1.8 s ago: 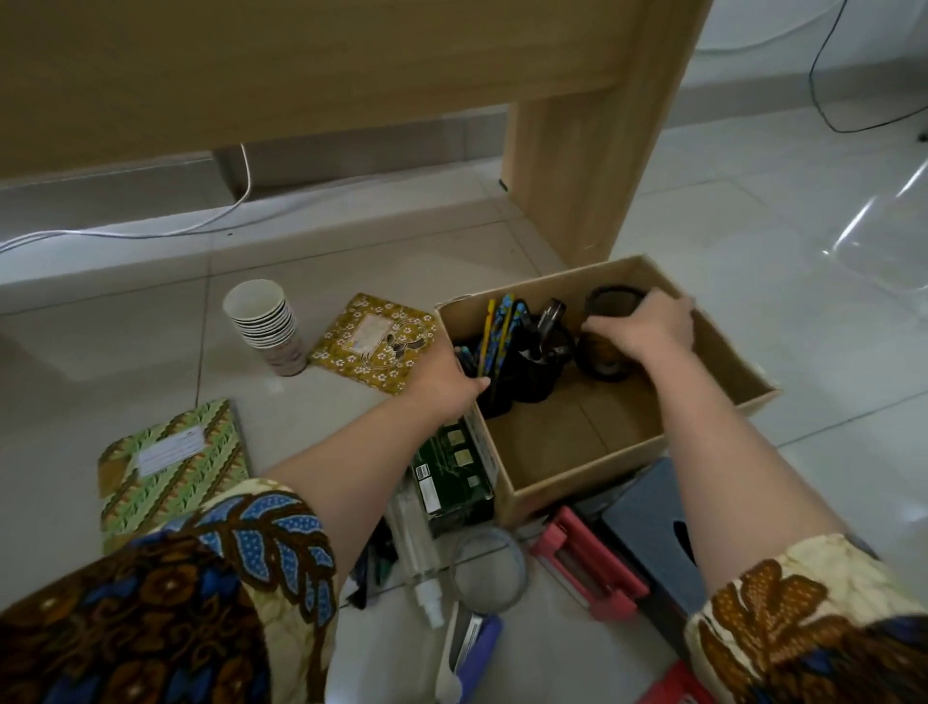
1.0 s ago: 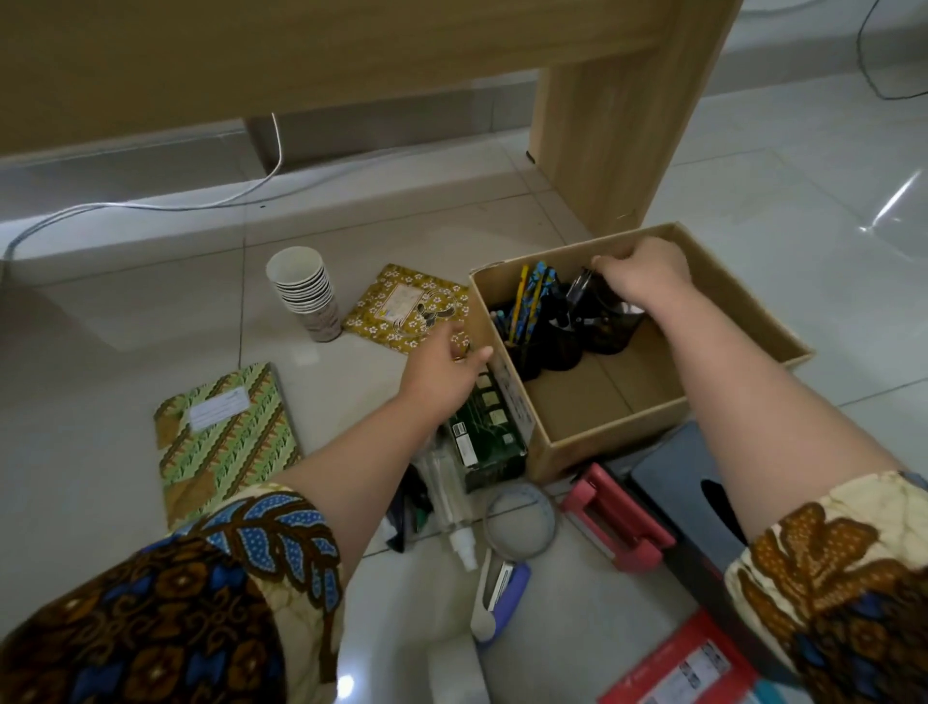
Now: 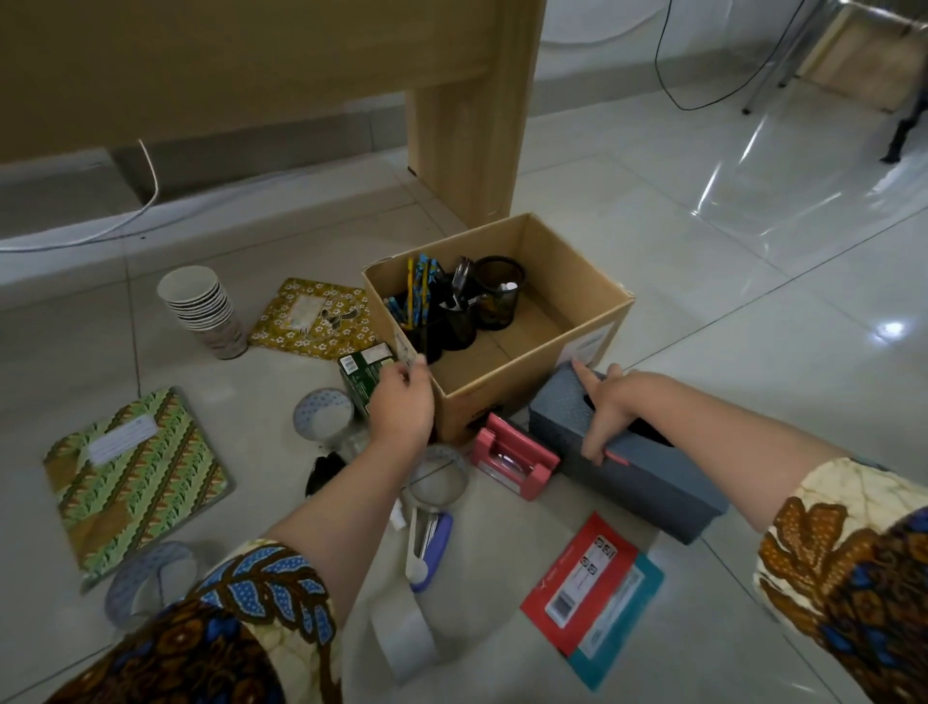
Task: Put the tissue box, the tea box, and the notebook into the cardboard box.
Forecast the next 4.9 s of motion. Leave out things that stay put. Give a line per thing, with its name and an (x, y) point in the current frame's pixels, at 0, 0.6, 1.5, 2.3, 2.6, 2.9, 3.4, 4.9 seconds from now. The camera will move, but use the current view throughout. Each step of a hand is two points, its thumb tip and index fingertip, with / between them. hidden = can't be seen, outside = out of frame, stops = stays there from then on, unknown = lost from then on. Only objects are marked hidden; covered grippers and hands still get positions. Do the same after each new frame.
open cardboard box: (493, 328) (484, 359) (502, 328) (502, 328) (502, 328) (502, 328) (502, 328) (487, 345)
gray-blue tissue box: (626, 454) (582, 280) (482, 354) stops
green tea box: (365, 375) (365, 375) (365, 375) (365, 375) (365, 375) (315, 388) (437, 298) (447, 345)
left hand: (421, 356)/(417, 367) (421, 372)/(411, 352) (421, 323)/(405, 299) (316, 326)/(312, 320) (242, 365)/(243, 359) (229, 371)/(230, 361) (346, 337)/(351, 334) (360, 336)/(345, 328)
right hand: (592, 468)/(576, 354) (537, 329)/(482, 208) (527, 295)/(530, 290) (410, 296)/(424, 280) (355, 395)/(365, 369) (342, 419)/(347, 356) (476, 288)/(441, 266) (408, 271)/(458, 267)

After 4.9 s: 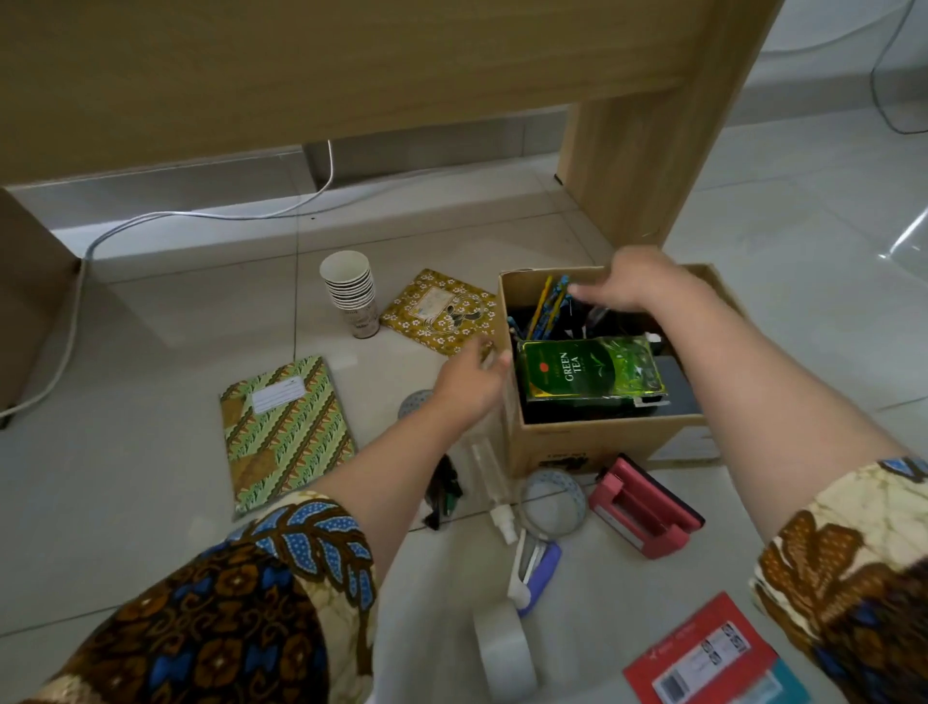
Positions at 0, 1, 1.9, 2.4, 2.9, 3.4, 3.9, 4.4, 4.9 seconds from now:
yellow floral notebook: (441, 312) (431, 317) (422, 322) (421, 297) (322, 347) (294, 420) (289, 372) (326, 315) (640, 221)
green batik notebook: (286, 431) (286, 431) (286, 431) (286, 431) (300, 429) (272, 493) (290, 316) (308, 219) (645, 94)
left hand: (508, 347)/(490, 334) (382, 349)/(383, 344) (384, 341)/(385, 340) (346, 346)/(346, 354) (244, 390)/(224, 419) (249, 377)/(273, 402) (237, 311)/(245, 331) (232, 200)/(266, 251) (562, 65)/(541, 145)
right hand: (566, 288)/(614, 289) (441, 346)/(440, 321) (414, 333)/(470, 319) (438, 277)/(466, 281) (351, 326)/(373, 323) (322, 409)/(353, 404) (315, 370)/(348, 339) (328, 267)/(365, 225) (645, 178)/(689, 130)

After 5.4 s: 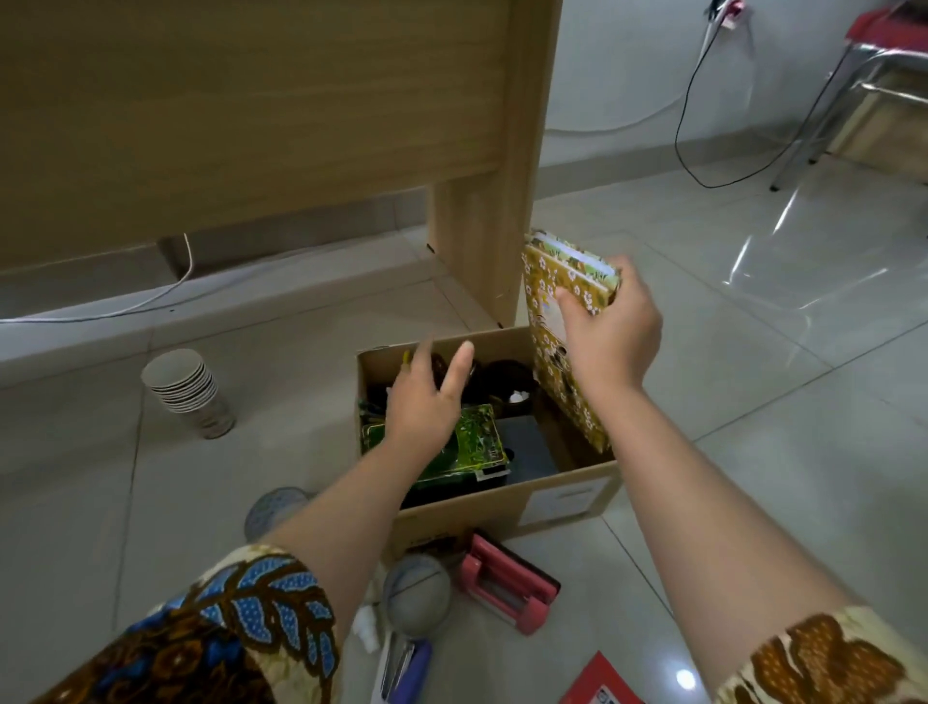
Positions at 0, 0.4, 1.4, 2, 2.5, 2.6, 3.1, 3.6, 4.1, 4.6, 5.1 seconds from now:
yellow floral notebook: (566, 344) (558, 374) (520, 377) (445, 354) stops
green batik notebook: (577, 258) (572, 327) (550, 321) (514, 331) stops
pink hole punch: (508, 582) (508, 582) (508, 582) (508, 582) (518, 561) (513, 504) (493, 413) (503, 418) (492, 431) (489, 422) (469, 433)
left hand: (469, 343)/(433, 332) (473, 394)/(440, 375) (431, 401)/(412, 389) (399, 411)/(384, 405) stops
right hand: (563, 284)/(593, 270) (570, 349)/(589, 334) (543, 360)/(561, 350) (491, 550)/(529, 523) (512, 546)/(513, 526) (512, 485)/(509, 476) (519, 375)/(520, 379) (467, 397)/(487, 368) (456, 402)/(498, 389) (452, 394)/(469, 379) (457, 391)/(472, 397)

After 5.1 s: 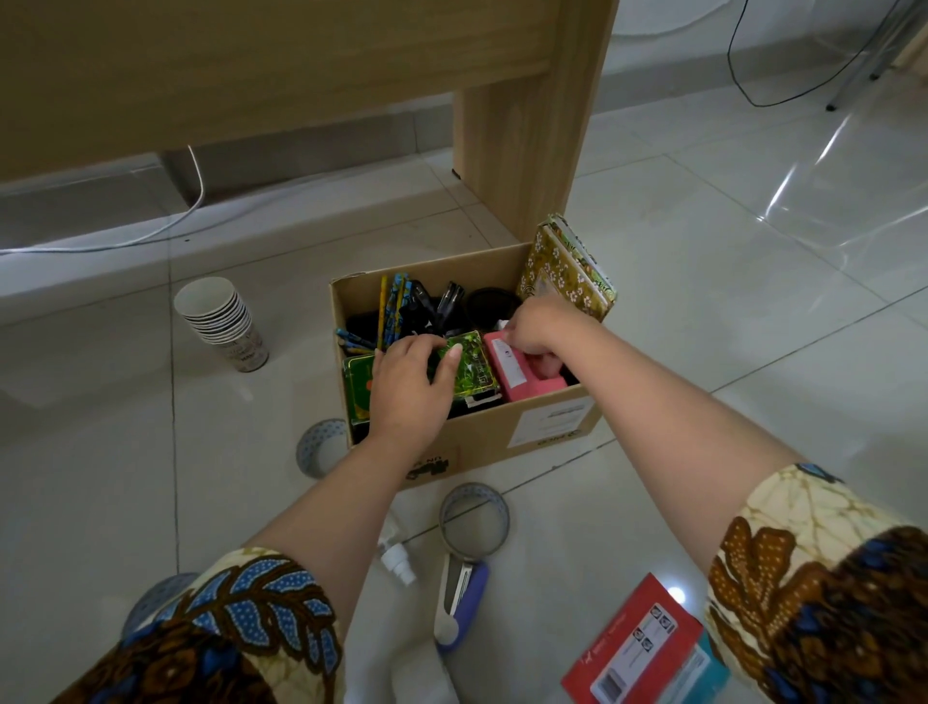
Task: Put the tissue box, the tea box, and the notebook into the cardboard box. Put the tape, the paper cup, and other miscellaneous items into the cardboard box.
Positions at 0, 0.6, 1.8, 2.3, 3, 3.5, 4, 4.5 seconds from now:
clear packing tape roll: (474, 520) (474, 520) hidden (347, 502) (432, 296) (412, 327) (524, 240) (497, 277)
clear packing tape roll: (323, 449) (323, 449) (317, 457) (246, 447) (393, 366) (393, 375) (503, 283) (486, 311)
left hand: (454, 342)/(444, 339) (454, 341)/(445, 339) (301, 468)/(297, 454) (217, 443)/(224, 448) (374, 343)/(366, 360) (328, 317)/(365, 334) (425, 323)/(415, 319) (424, 328)/(416, 326)
right hand: (512, 322)/(523, 328) (501, 337)/(534, 360) (432, 535)/(433, 515) (323, 503)/(344, 493) (419, 306)/(416, 284) (408, 382)/(427, 373) (505, 290)/(523, 275) (482, 327)/(491, 289)

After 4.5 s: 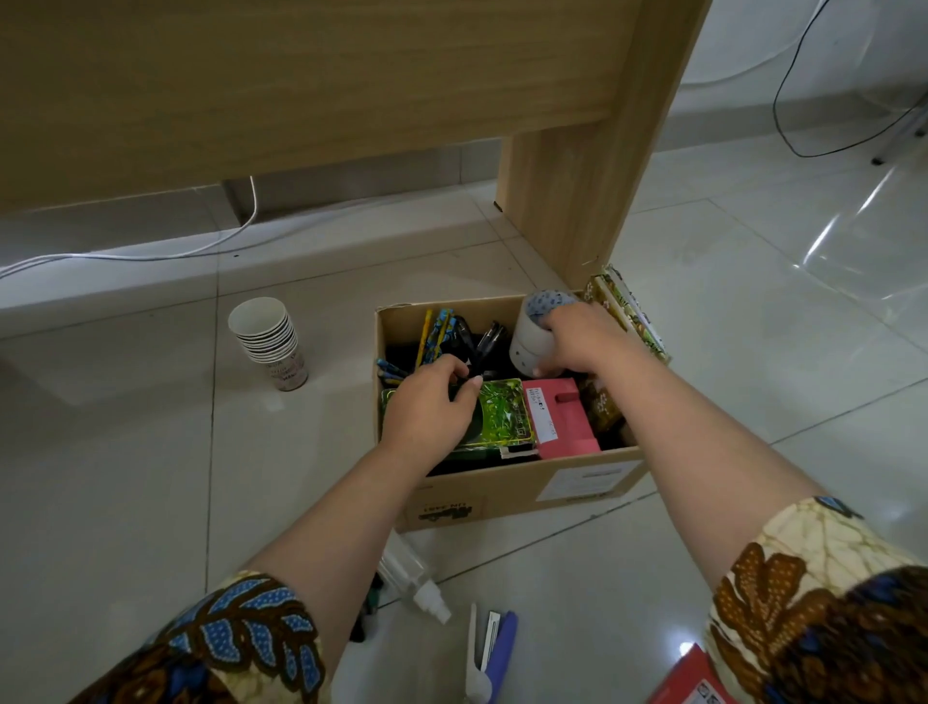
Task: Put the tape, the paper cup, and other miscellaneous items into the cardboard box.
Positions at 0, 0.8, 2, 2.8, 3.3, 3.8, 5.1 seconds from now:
clear packing tape roll: (181, 659) (181, 659) (554, 269) (565, 297) stops
small orange tape roll: hidden (152, 701) hidden hidden (171, 703) (250, 517) (490, 327)
left hand: (478, 370)/(468, 366) (213, 373)/(218, 374) (389, 342)/(388, 339) (290, 398)/(291, 394) (165, 452)/(172, 455) (217, 367)/(218, 367) (397, 280)/(401, 322)
right hand: (530, 369)/(540, 330) (261, 428)/(272, 414) (538, 278)/(568, 276) (328, 353)/(347, 327) outside/(153, 675) (250, 528)/(241, 489) (489, 330)/(504, 314)

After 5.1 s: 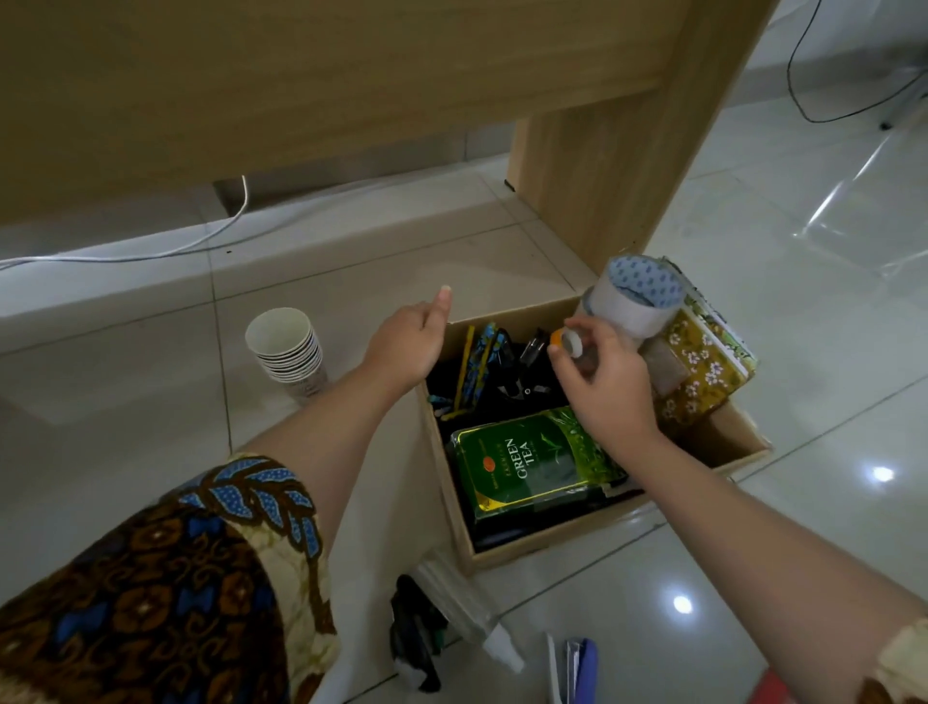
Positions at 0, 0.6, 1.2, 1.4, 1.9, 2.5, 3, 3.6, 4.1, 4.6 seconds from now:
open cardboard box: (580, 431) (571, 462) stops
clear packing tape roll: (606, 335) (606, 335) (596, 347) (595, 338) (582, 305) (596, 324) (592, 342) (599, 340) stops
clear packing tape roll: (590, 366) (590, 366) (592, 374) (594, 365) (580, 335) (592, 350) (587, 376) stops
clear packing tape roll: (637, 295) (637, 295) (623, 309) (610, 301) (604, 259) (617, 277) (618, 302) stops
small orange tape roll: (567, 343) (607, 348) (681, 318) (664, 317) (667, 329) hidden hidden hidden hidden hidden
stack of paper cups: (287, 353) (287, 353) (287, 353) (287, 353) (287, 353) (287, 353) (287, 353) (287, 353) (302, 303) (547, 326)
left hand: (445, 288)/(444, 331) (470, 307)/(449, 349) (612, 398)/(556, 334) (626, 380)/(563, 320) (608, 344)/(556, 282) (617, 364)/(569, 306) (606, 364)/(551, 301) (336, 334)/(283, 307) (333, 322)/(308, 329) (544, 359)/(504, 329)
right hand: (556, 342)/(569, 322) (617, 337)/(604, 323) (689, 312)/(685, 308) (663, 312)/(665, 308) (662, 331)/(666, 316) (686, 258)/(690, 219) (627, 294)/(624, 296) (448, 280)/(458, 262) (469, 296)/(469, 280) (622, 287)/(599, 300)

